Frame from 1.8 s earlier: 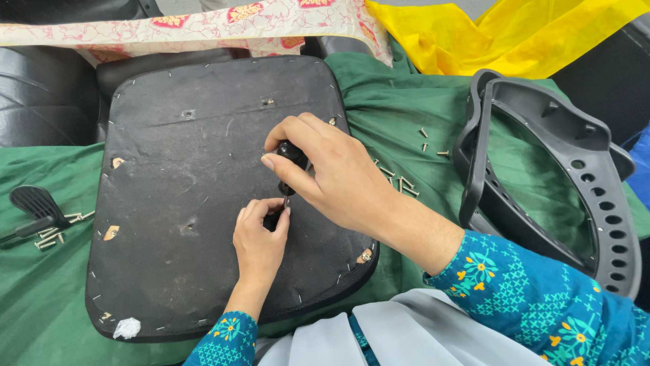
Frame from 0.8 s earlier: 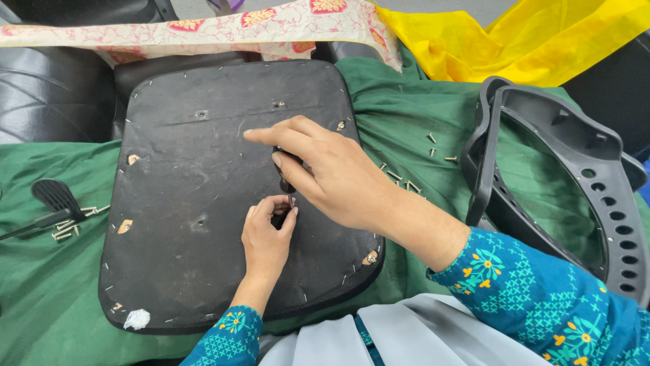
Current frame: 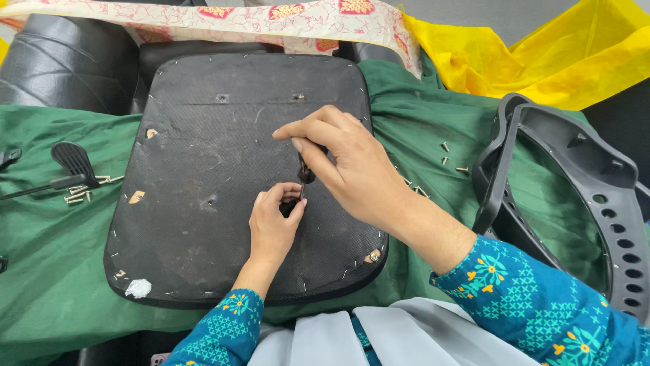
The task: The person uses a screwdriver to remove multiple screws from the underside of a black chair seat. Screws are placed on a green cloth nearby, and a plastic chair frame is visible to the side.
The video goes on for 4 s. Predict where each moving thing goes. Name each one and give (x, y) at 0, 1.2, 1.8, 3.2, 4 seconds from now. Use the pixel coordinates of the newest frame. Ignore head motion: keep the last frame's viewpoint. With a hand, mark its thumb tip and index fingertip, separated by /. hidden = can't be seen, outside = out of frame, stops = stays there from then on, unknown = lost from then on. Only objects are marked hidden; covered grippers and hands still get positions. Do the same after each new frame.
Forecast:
black-handled screwdriver: (306, 170) (318, 161) (310, 160) (310, 167) (302, 169)
right hand: (301, 145)/(283, 133) (317, 143)/(297, 115) (309, 145)/(284, 116) (306, 146)/(288, 124) (292, 161)/(278, 128)

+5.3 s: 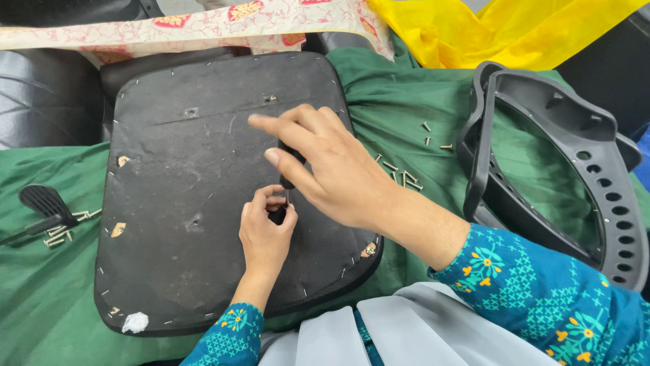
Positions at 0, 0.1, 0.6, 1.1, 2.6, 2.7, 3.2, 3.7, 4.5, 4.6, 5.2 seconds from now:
black-handled screwdriver: (287, 173) (290, 172) (289, 176) (290, 178) (267, 187) (267, 189) (264, 191) (269, 184) (270, 171) (273, 173) (284, 164)
right hand: (276, 153)/(253, 125) (283, 151)/(257, 119) (285, 154)/(258, 122) (283, 169)/(258, 135) (277, 175)/(242, 141) (272, 177)/(245, 148) (263, 177)/(236, 146) (267, 171)/(240, 141) (271, 161)/(243, 139) (268, 161)/(243, 142) (277, 153)/(254, 126)

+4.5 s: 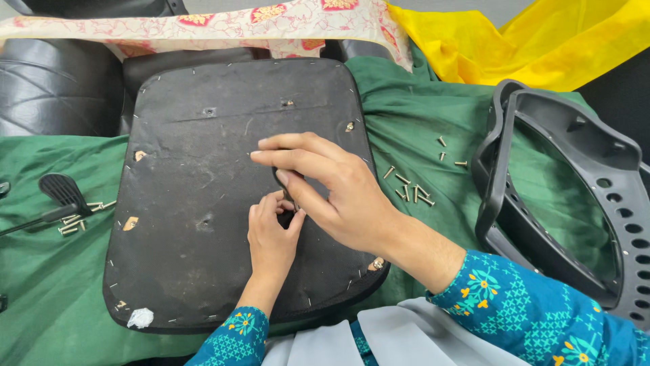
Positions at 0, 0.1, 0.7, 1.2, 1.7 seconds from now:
black-handled screwdriver: (284, 185) (287, 187) (298, 177) (298, 175) (309, 167)
right hand: (285, 175)/(258, 153) (283, 175)/(258, 156) (291, 166)/(269, 139) (291, 169)/(270, 141) (287, 160)/(284, 143)

